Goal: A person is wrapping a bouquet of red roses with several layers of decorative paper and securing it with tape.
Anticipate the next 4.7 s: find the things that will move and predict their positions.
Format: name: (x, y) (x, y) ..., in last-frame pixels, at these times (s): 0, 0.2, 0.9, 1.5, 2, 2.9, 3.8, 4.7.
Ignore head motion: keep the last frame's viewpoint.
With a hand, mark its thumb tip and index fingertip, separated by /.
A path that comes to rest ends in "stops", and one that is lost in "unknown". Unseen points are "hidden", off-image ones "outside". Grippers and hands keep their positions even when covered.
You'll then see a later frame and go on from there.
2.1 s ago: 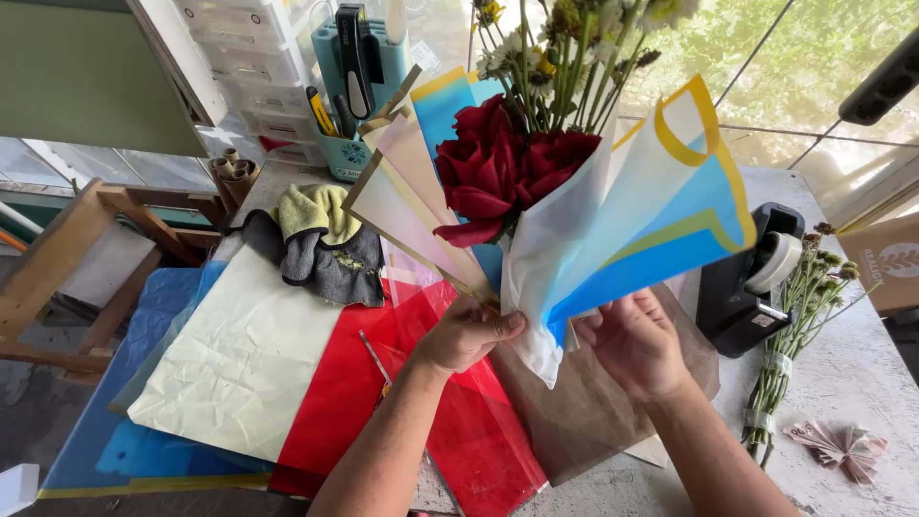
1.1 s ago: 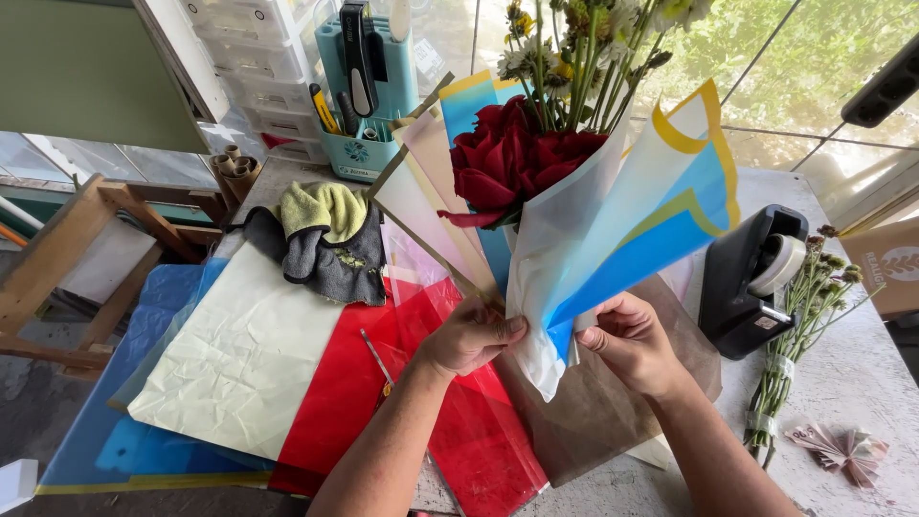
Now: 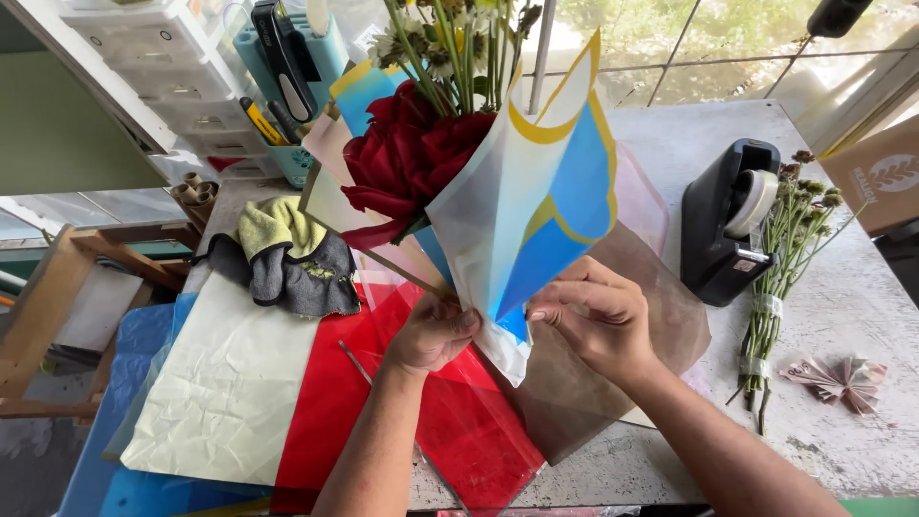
paper-wrapped red rose bouquet: (467, 187) (456, 180) (450, 158) (451, 163) (458, 165) (454, 167) (472, 174) (480, 177)
left hand: (482, 319)/(489, 276) (478, 316)/(482, 268) (466, 293)/(460, 260) (472, 283)/(444, 320) (477, 287)/(453, 319) (475, 287)/(450, 319) (486, 290)/(483, 253) (488, 299)/(485, 255)
right hand: (514, 315)/(528, 309) (521, 304)/(518, 287) (530, 309)/(505, 273) (774, 217)/(792, 211) (776, 211)/(789, 198) (735, 305)/(809, 242) (566, 284)/(556, 287) (553, 306)/(543, 308)

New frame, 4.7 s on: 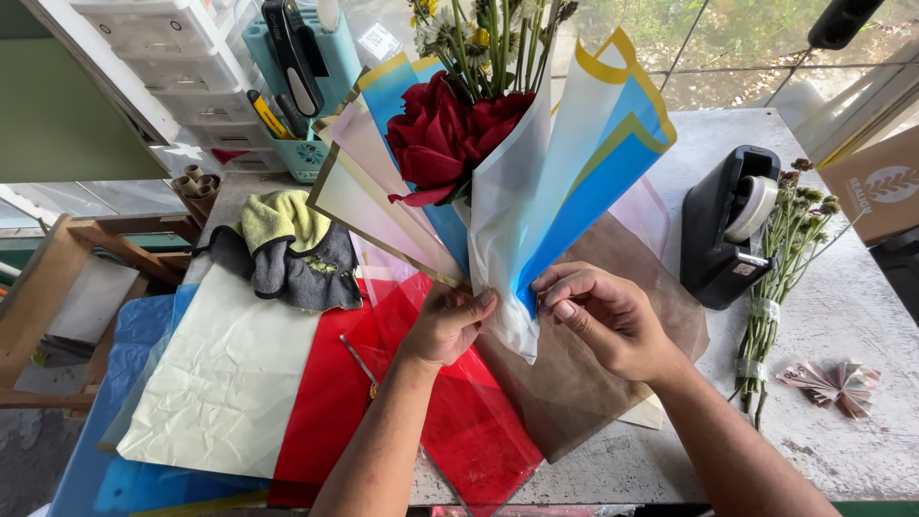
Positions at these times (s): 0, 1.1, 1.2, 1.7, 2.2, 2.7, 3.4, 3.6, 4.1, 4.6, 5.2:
paper-wrapped red rose bouquet: (488, 175) (491, 176) (504, 178) (520, 182) (537, 188) (543, 191) (488, 172) (491, 165) (498, 164) (495, 163) (482, 162)
left hand: (491, 297)/(489, 254) (491, 301)/(496, 269) (492, 304)/(497, 274) (499, 309)/(503, 273) (504, 317)/(506, 291) (518, 318)/(523, 288) (494, 294)/(493, 267) (502, 284)/(453, 312) (501, 278)/(492, 286) (501, 279)/(475, 310) (490, 284)/(476, 297)
right hand: (558, 304)/(548, 306) (545, 318)/(543, 313) (543, 315)/(543, 313) (549, 312)/(550, 308) (545, 319)/(564, 279) (553, 310)/(554, 313) (540, 314)/(536, 293) (708, 218)/(706, 215) (761, 231)/(769, 225) (743, 271)/(797, 256) (692, 277)/(693, 227)

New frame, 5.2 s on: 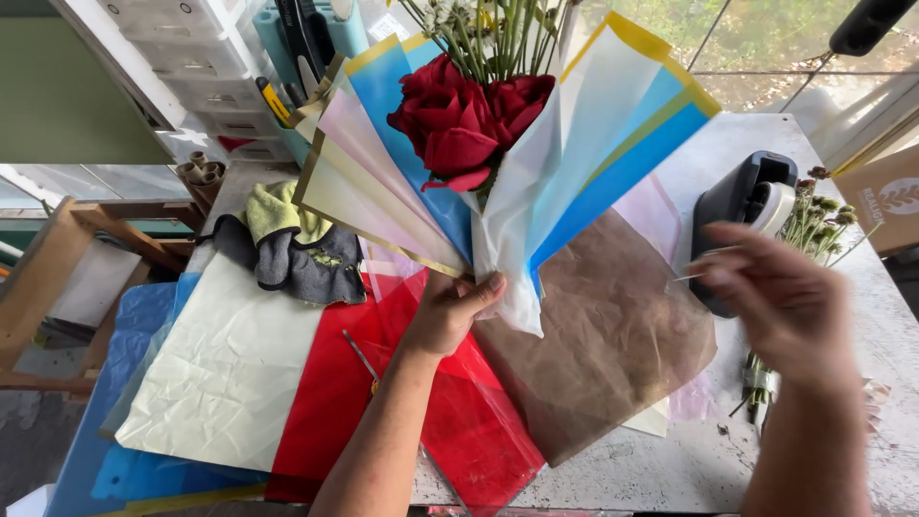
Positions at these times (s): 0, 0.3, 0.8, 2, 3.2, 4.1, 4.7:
paper-wrapped red rose bouquet: (500, 158) (517, 164) (541, 173) (549, 177) (522, 167) (586, 187) (617, 196)
left hand: (503, 283)/(488, 295) (511, 289)/(509, 253) (522, 299)/(520, 283) (529, 314)/(530, 295) (525, 295)/(524, 275) (556, 311)/(554, 286) (568, 300)/(559, 297)
right hand: (710, 283)/(714, 231) (606, 278)/(601, 280) (576, 294)/(575, 290) (564, 288)/(603, 263) (553, 309)/(557, 260) (560, 306)/(543, 278) (554, 290)/(542, 311)

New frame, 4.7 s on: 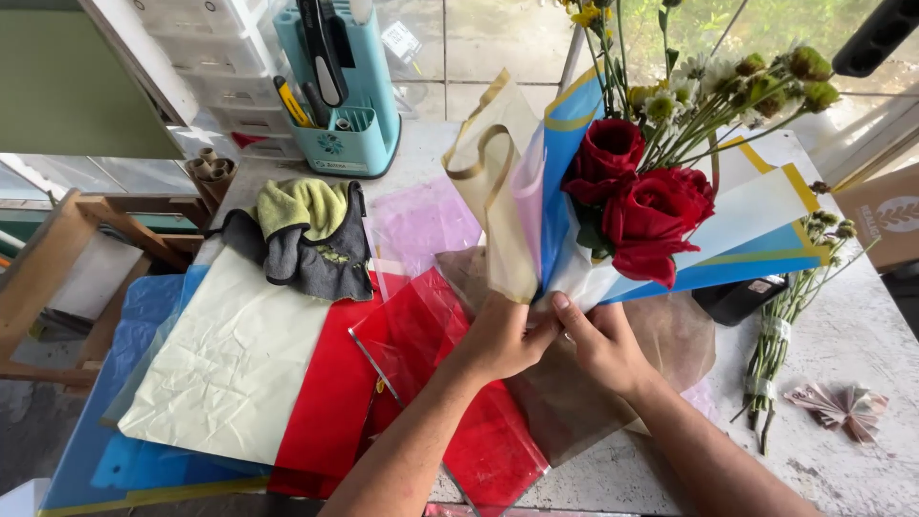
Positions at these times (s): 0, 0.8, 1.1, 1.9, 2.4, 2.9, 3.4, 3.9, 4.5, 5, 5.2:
paper-wrapped red rose bouquet: (625, 201) (620, 204) (604, 199) (586, 203) (578, 209) (578, 209) (583, 201) (593, 197) (605, 205) (596, 200) (596, 198)
left hand: (575, 301)/(565, 298) (552, 297)/(552, 296) (561, 290)/(557, 296) (492, 264)/(486, 249) (468, 251)/(467, 237) (448, 257)/(460, 251) (476, 260)/(480, 252) (546, 289)/(540, 285) (511, 269)/(507, 284) (485, 254)/(484, 258) (508, 269)/(501, 282)
right hand: (560, 292)/(547, 312) (570, 294)/(578, 298) (571, 293)/(580, 284) (555, 288)/(565, 264) (545, 300)/(562, 281) (548, 295)/(569, 274) (557, 298)/(573, 278) (548, 295)/(568, 274) stops

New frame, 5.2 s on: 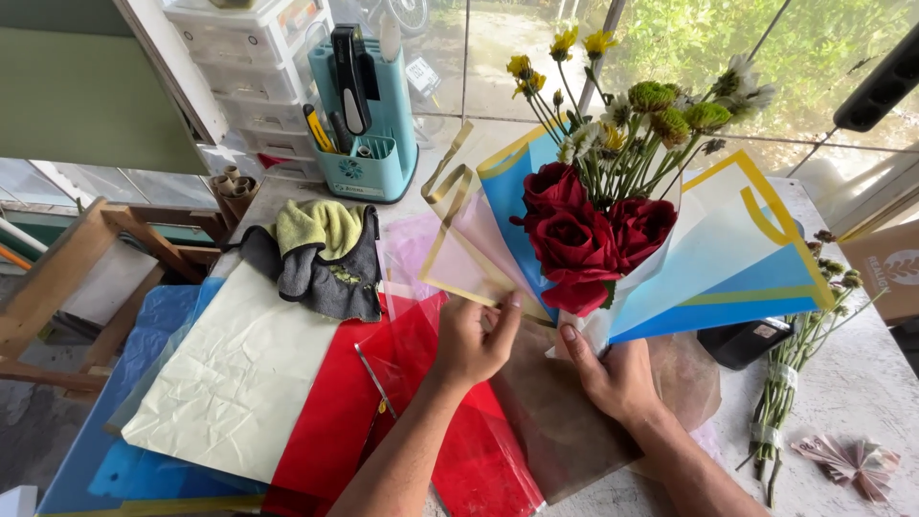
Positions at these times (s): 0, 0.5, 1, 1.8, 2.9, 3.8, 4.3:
paper-wrapped red rose bouquet: (606, 234) (605, 242) (615, 229) (591, 211) (576, 205) (564, 199) (587, 206)
left hand: (518, 298)/(510, 310) (534, 312)/(512, 347) (588, 367)/(567, 362) (561, 346)/(523, 356) (560, 331)/(527, 341) (550, 332)/(539, 300) (563, 347)/(541, 344)
right hand: (570, 321)/(579, 300) (565, 329)/(569, 296) (584, 329)/(590, 302) (772, 287)/(762, 315) (761, 336)/(835, 306) (894, 304)/(894, 287) (565, 340)/(568, 285)

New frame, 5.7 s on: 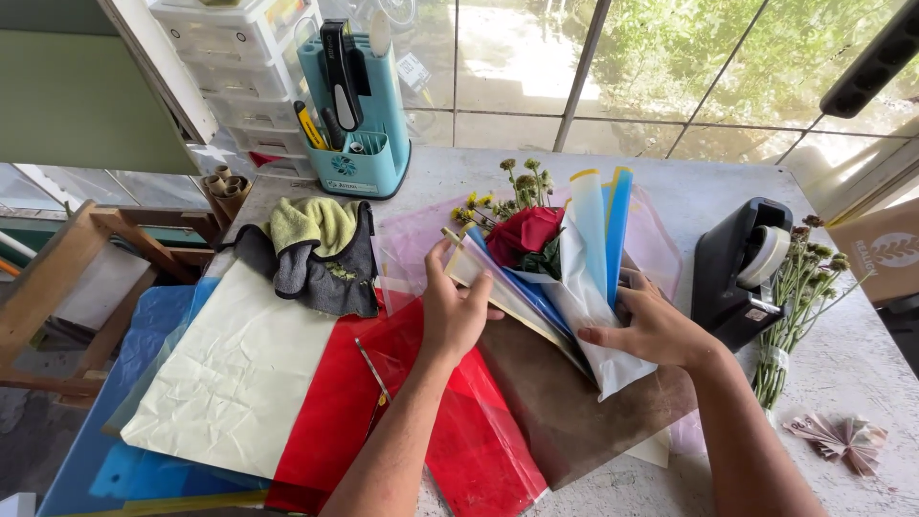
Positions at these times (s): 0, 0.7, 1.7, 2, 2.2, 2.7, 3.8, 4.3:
paper-wrapped red rose bouquet: (546, 258) (549, 258) (532, 269) (535, 267) (534, 267) stops
left hand: (485, 273)/(447, 242) (516, 289)/(454, 222) (549, 318)/(552, 280) (548, 313)/(534, 293) (545, 312)/(533, 296) (540, 316)/(531, 305) stops
right hand: (576, 331)/(589, 298) (591, 335)/(608, 284) (592, 342)/(584, 291) (599, 317)/(604, 257) (612, 288)/(614, 241) (589, 325)/(571, 312) (565, 354)/(563, 347) (564, 348)/(570, 336)

